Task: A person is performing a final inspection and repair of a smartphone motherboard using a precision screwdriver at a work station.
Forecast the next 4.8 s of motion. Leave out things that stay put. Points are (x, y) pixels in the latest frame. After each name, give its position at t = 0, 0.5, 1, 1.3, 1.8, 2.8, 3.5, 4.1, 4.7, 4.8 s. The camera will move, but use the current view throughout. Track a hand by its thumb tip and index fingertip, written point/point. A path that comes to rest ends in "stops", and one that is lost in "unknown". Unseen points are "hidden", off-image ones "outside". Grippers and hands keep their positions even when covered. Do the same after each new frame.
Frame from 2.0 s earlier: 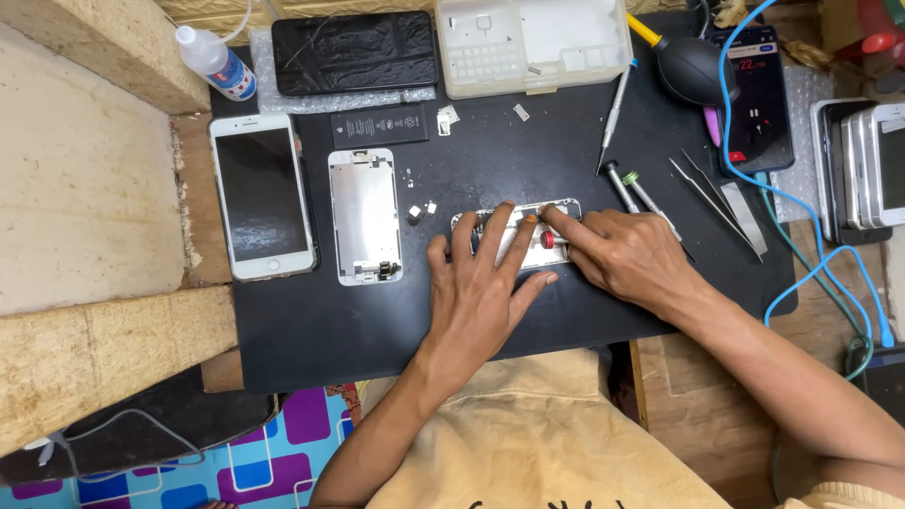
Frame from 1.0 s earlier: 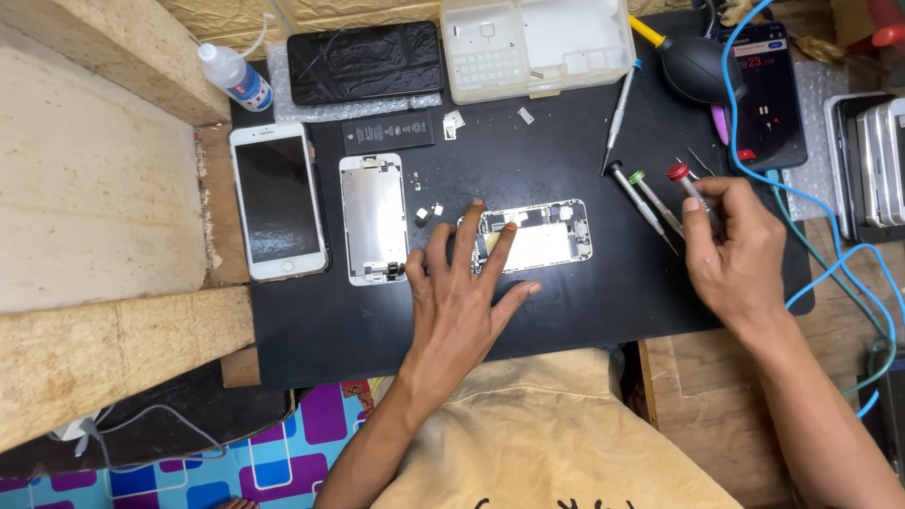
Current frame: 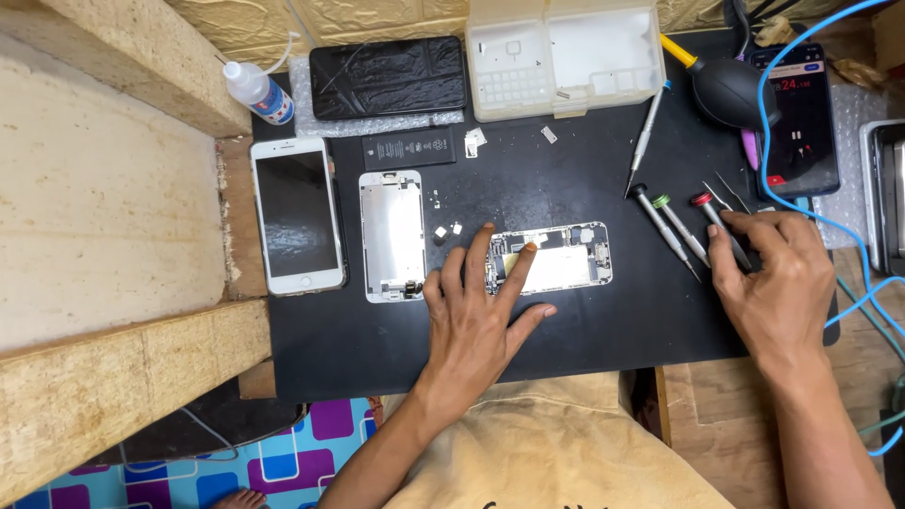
red-capped precision screwdriver: (727, 235) (708, 248) stops
left hand: (554, 306)/(530, 243) (551, 301)/(529, 244) (551, 301)/(531, 246) (550, 302)/(530, 246) (566, 307)/(525, 244) (573, 300)/(555, 240) (557, 250)/(544, 227) (563, 235)/(548, 227) stops
right hand: (720, 231)/(732, 216) (583, 256)/(579, 243) (577, 250)/(577, 240) (577, 252)/(576, 243) (572, 251)/(576, 244) (576, 257)/(577, 246) (573, 239)/(579, 244) stops

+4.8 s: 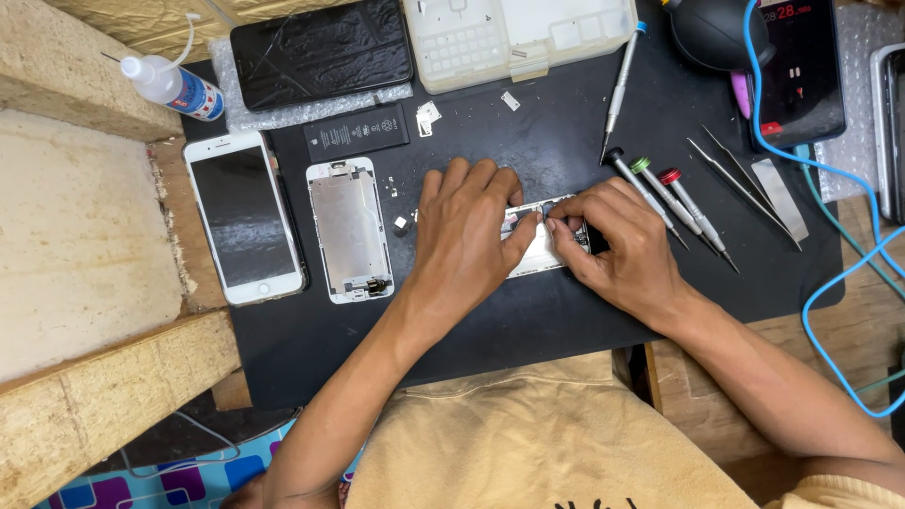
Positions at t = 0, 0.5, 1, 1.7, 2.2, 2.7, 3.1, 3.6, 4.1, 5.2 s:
red-capped precision screwdriver: (699, 218) (699, 218) (699, 218) (699, 218) (699, 218) (699, 211) (718, 160) (623, 192) (618, 195) (595, 203)
left hand: (531, 217)/(517, 206) (539, 211)/(515, 205) (537, 212)/(516, 205) (539, 211)/(516, 205) (538, 213)/(519, 198) (537, 211)/(512, 190) (537, 212)/(513, 191) (530, 212)/(510, 194) (533, 228)/(517, 202) (557, 262)/(541, 225)
right hand: (551, 216)/(552, 216) (552, 226)/(558, 227) (554, 227)/(551, 225) (552, 230)/(551, 226) (707, 169)/(706, 153) (708, 233)/(715, 223) (684, 193)/(703, 142) (585, 209)/(605, 188) (583, 203)/(598, 193) (580, 213)/(597, 203)

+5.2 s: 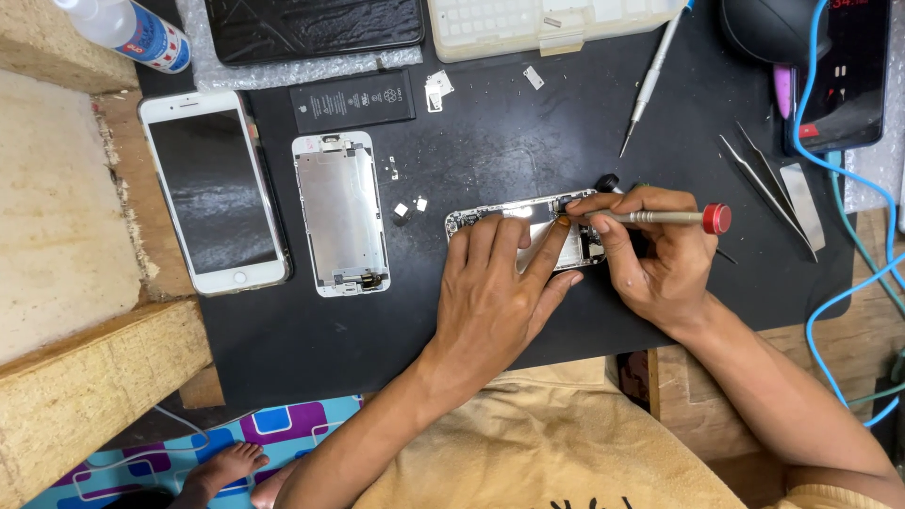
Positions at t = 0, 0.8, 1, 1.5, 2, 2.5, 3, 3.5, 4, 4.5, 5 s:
red-capped precision screwdriver: (651, 218) (651, 228) (657, 233) (772, 203) (779, 236) (785, 268) stops
black-capped precision screwdriver: (609, 184) (609, 184) (609, 184) (609, 184) (609, 184) (661, 218) (677, 213) (653, 187) (660, 197) (669, 210) (702, 317)
green-capped precision screwdriver: (706, 210) (706, 210) (706, 210) (706, 210) (706, 210) (692, 233) (699, 234) (700, 238) (700, 238) (690, 218) (730, 429)
open phone chassis with motherboard: (525, 236) (526, 238) (529, 238) (520, 259) (525, 253) stops
left hand: (576, 267)/(561, 225) (577, 270)/(561, 226) (572, 284)/(554, 232) (493, 322)/(469, 285) (484, 321)/(467, 298) (488, 317)/(468, 281) (497, 324)/(469, 278) (494, 323)/(467, 280) (496, 321)/(469, 278) (494, 319)/(467, 276) (492, 318)/(466, 284)
right hand: (605, 214)/(625, 205) (605, 215)/(622, 216) (606, 219)/(628, 216) (777, 207)/(784, 176) (771, 227)/(791, 208) (678, 229)/(689, 209) (687, 225)/(698, 209) (556, 261)/(536, 226) (572, 233)/(571, 200) (686, 216)/(667, 193) (488, 139)/(484, 120)

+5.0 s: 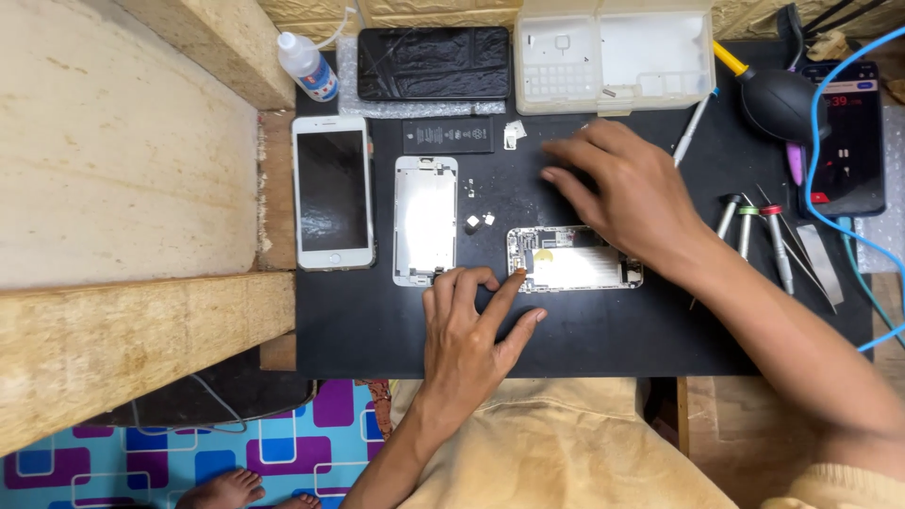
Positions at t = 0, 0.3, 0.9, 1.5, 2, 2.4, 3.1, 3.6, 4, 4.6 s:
small SIM card tray: (509, 140) (507, 138) (560, 219) (568, 218) (563, 218) (572, 228) (570, 231) hidden hidden hidden
left hand: (541, 308)/(523, 277) (538, 308)/(520, 273) (543, 299)/(525, 231) (539, 295)/(525, 236) (538, 296)/(534, 234) (538, 298)/(535, 243) (541, 295)/(537, 250) (540, 295)/(534, 250) (539, 294)/(534, 260) (540, 294)/(532, 260)
right hand: (554, 168)/(552, 155) (519, 149)/(514, 130) (576, 227)/(569, 218) (582, 219)/(574, 224) (579, 216)/(572, 219) (583, 227)/(579, 231) (581, 230)/(581, 229) (590, 246)/(582, 238) (584, 298)/(572, 226) (581, 295)/(569, 226)

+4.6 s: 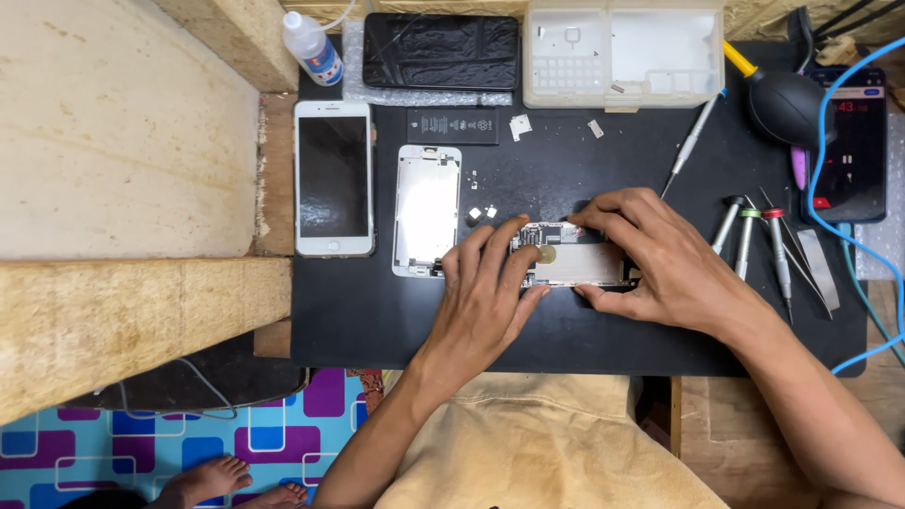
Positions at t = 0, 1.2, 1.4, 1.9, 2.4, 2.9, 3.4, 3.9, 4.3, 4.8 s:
red-capped precision screwdriver: (781, 263) (781, 263) (781, 263) (781, 263) (781, 263) (781, 263) (781, 263) (781, 263) (797, 251) (621, 143)
open phone chassis with motherboard: (573, 254) (564, 256) (564, 256) (564, 256) (564, 256) (582, 254) (586, 250) (591, 255) (592, 254) (581, 250)
left hand: (544, 288)/(537, 253) (462, 259)/(476, 232) (463, 257)/(477, 231) (460, 259)/(477, 233) (464, 260)/(481, 237) (549, 290)/(523, 257) (547, 290)/(530, 249) (551, 295)/(532, 258) (552, 294)/(535, 258) (539, 303)/(525, 273)
right hand: (585, 290)/(576, 219) (478, 185)/(481, 173) (475, 185)/(478, 176) (482, 178)/(479, 175) (506, 159)/(500, 161) (786, 221)/(787, 209) (806, 259)/(810, 249) (814, 280)/(811, 273) (791, 275)/(812, 275) (592, 176)/(638, 116)

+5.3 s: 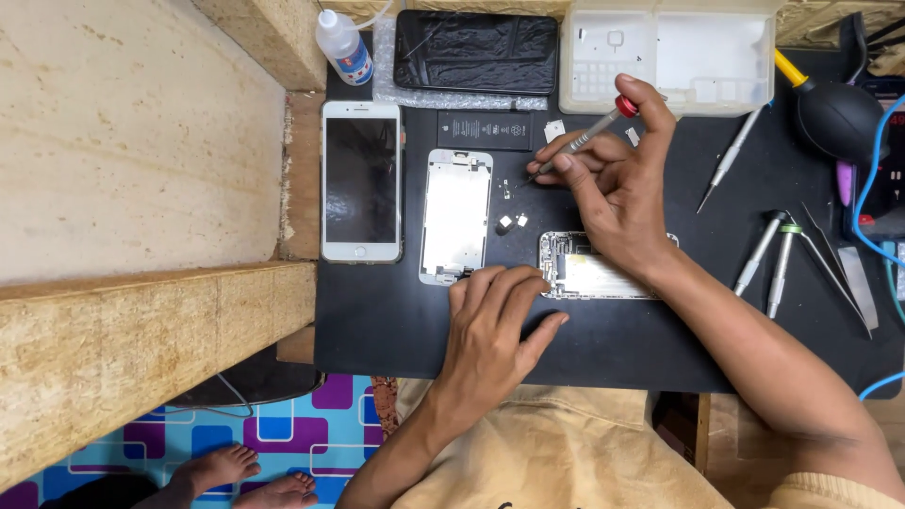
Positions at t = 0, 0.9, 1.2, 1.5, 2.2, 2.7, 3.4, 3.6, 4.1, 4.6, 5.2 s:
red-capped precision screwdriver: (577, 143) (572, 142) (574, 142) (560, 150) (587, 146) (589, 145) (612, 155) (612, 156) (594, 150) (594, 152) (640, 213)
right hand: (561, 160)/(623, 84) (556, 160)/(618, 85) (556, 160)/(614, 89) (548, 165)/(594, 109) (572, 161)/(636, 86) (573, 161)/(631, 85) (591, 169)/(663, 94) (593, 169)/(664, 102) (578, 162)/(642, 93) (575, 163)/(643, 93) (610, 225)/(686, 158)

